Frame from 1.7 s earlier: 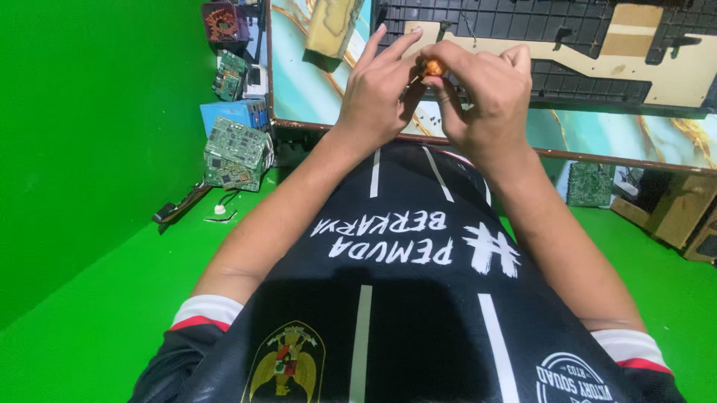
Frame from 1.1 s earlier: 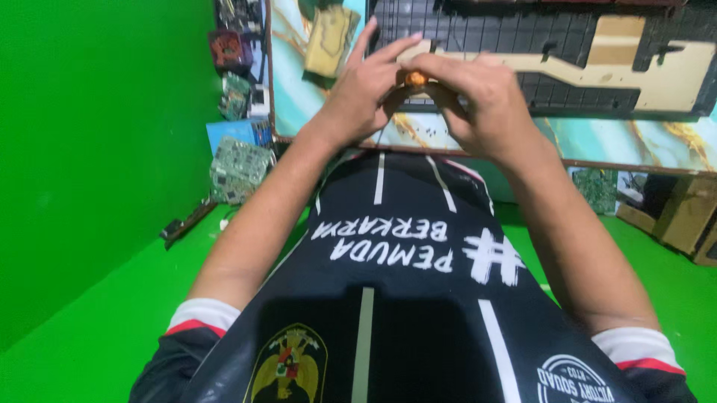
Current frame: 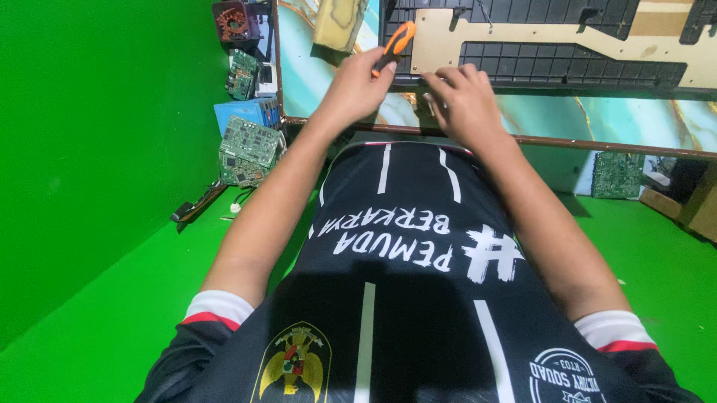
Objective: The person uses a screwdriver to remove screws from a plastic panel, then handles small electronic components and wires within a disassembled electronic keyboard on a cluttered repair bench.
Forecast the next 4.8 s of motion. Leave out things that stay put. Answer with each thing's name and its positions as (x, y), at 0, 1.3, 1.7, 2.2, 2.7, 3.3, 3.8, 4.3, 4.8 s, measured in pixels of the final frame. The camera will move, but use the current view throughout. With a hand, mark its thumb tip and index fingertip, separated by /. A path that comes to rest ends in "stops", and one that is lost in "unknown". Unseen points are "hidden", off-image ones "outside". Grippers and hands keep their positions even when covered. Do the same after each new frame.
orange and black screwdriver: (391, 52) (393, 59) (395, 64) (397, 66) (395, 63) (454, 72) (489, 104) (471, 118) (471, 115)
left hand: (395, 63)/(392, 61) (393, 74)/(396, 68) (395, 80)/(398, 76) (398, 82)/(404, 72) (398, 79)/(401, 74) (411, 96)/(424, 59) (404, 83)/(399, 52) (415, 78)/(413, 69) (414, 78)/(414, 71)
right hand: (429, 98)/(425, 75) (448, 82)/(460, 55) (454, 80)/(457, 65) (457, 81)/(457, 68) (447, 85)/(448, 73) (452, 80)/(454, 64) (461, 100)/(466, 88) (452, 116)/(458, 103) (450, 110)/(457, 97)

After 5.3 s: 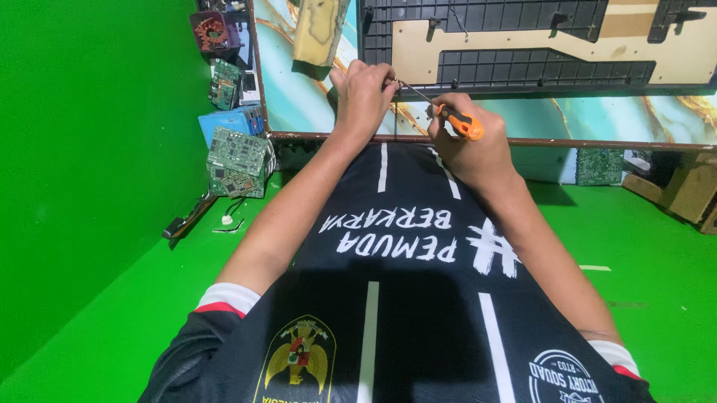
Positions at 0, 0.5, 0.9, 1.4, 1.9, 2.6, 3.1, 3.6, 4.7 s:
orange and black screwdriver: (454, 118) (454, 123) (456, 119) (432, 121) (437, 122) hidden hidden hidden hidden
left hand: (395, 87)/(392, 80) (395, 84)/(393, 80) (394, 84)/(393, 80) (393, 94)/(394, 85) (422, 126)/(439, 100) (449, 123)/(446, 94) (439, 110)/(438, 91) (414, 113)/(421, 100) (432, 125)/(430, 110)
right hand: (433, 119)/(437, 104) (431, 120)/(437, 106) (433, 119)/(439, 104) (419, 124)/(420, 109) (421, 130)/(419, 116) (465, 138)/(440, 109) (435, 103)/(445, 128) (411, 71)/(412, 123) (416, 96)/(437, 151)

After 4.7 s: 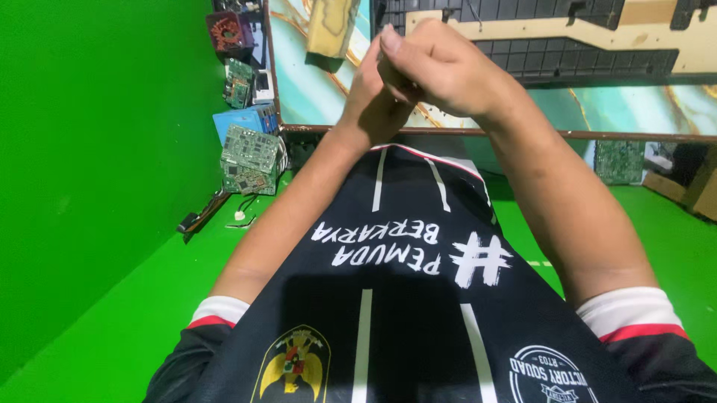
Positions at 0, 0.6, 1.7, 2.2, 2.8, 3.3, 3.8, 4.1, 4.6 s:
orange and black screwdriver: hidden hidden hidden hidden (441, 42) (478, 109) (614, 117) (674, 103) (657, 98)
left hand: (419, 85)/(416, 69) (412, 83)/(421, 72) (422, 84)/(416, 84) (434, 79)/(420, 76) (427, 64)/(445, 42) (467, 125)/(469, 97) (530, 117)/(530, 108) (543, 111)/(562, 95) (532, 116)/(550, 100)
right hand: (390, 39)/(418, 103) (448, 29)/(429, 77) (440, 20)/(416, 60) (449, 15)/(436, 55) (503, 31)/(483, 44) (485, 105)/(479, 93) (615, 126)/(618, 113) (675, 111)/(684, 98) (645, 112)/(665, 86)

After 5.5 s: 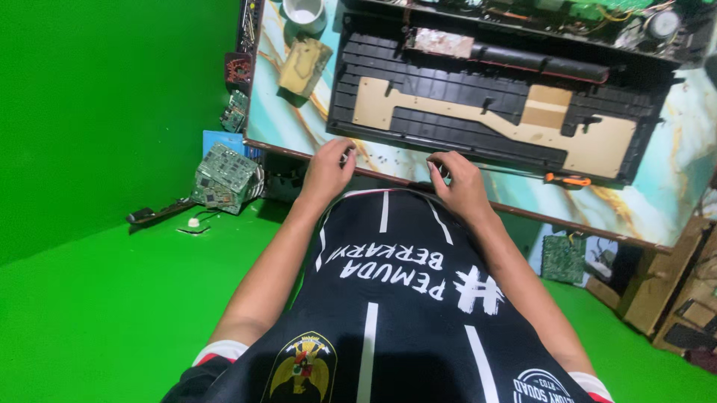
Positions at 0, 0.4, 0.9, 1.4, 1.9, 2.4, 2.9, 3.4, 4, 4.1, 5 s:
left hand: (353, 153)/(352, 145) (364, 157)/(365, 145) (364, 154)/(363, 150) (374, 147)/(377, 150) (400, 148)/(405, 154) (404, 148)/(409, 151) (375, 111)/(374, 111) (364, 117)/(373, 90) (362, 122)/(371, 93) stops
right hand: (430, 166)/(431, 159) (389, 167)/(388, 158) (371, 156)/(373, 153) (377, 145)/(382, 140) (408, 152)/(412, 149) (408, 148)/(409, 142) (384, 110)/(389, 109) (366, 68)/(369, 67) (381, 85)/(384, 88) stops

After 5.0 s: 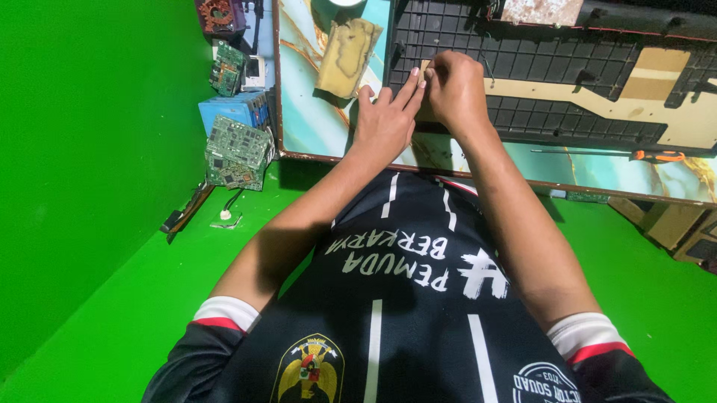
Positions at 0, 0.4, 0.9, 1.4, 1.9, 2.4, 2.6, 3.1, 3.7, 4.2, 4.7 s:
left hand: (408, 120)/(421, 82) (407, 119)/(422, 82) (406, 121)/(419, 86) (405, 120)/(419, 87) (407, 115)/(421, 84) (402, 116)/(421, 85) (401, 116)/(421, 84) (403, 119)/(424, 84) (405, 120)/(421, 85) (435, 123)/(438, 104) (614, 162)/(617, 151)
right hand: (431, 69)/(434, 66) (431, 67)/(436, 68) (431, 71)/(434, 70) (428, 74)/(431, 70) (431, 75)/(434, 71) (430, 79)/(434, 75) (429, 75)/(434, 73) (417, 40)/(425, 43) (423, 66)/(437, 46) (498, 133)/(503, 127) (691, 156)/(689, 146)

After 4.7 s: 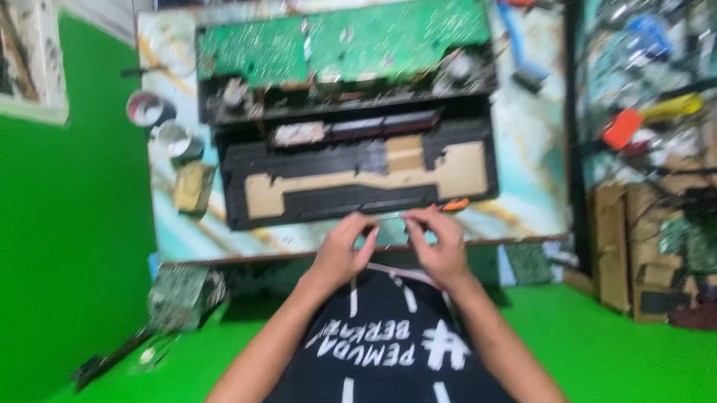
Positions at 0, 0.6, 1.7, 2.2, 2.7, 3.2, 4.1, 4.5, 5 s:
orange and black screwdriver: (444, 206) (444, 206) (441, 225) (354, 229) (334, 217) (340, 210) (330, 208) (335, 204) (345, 205)
left hand: (375, 235)/(375, 227) (399, 234)/(403, 228) (349, 241)/(360, 222) (271, 221)/(266, 205) (265, 213)/(263, 204) stops
right hand: (410, 222)/(406, 216) (430, 238)/(427, 227) (379, 227)/(377, 225) (296, 224)/(296, 217) (281, 211)/(281, 207) (288, 209)/(288, 206) (283, 210)/(284, 206) (284, 208)/(287, 205) (290, 206)/(291, 203)

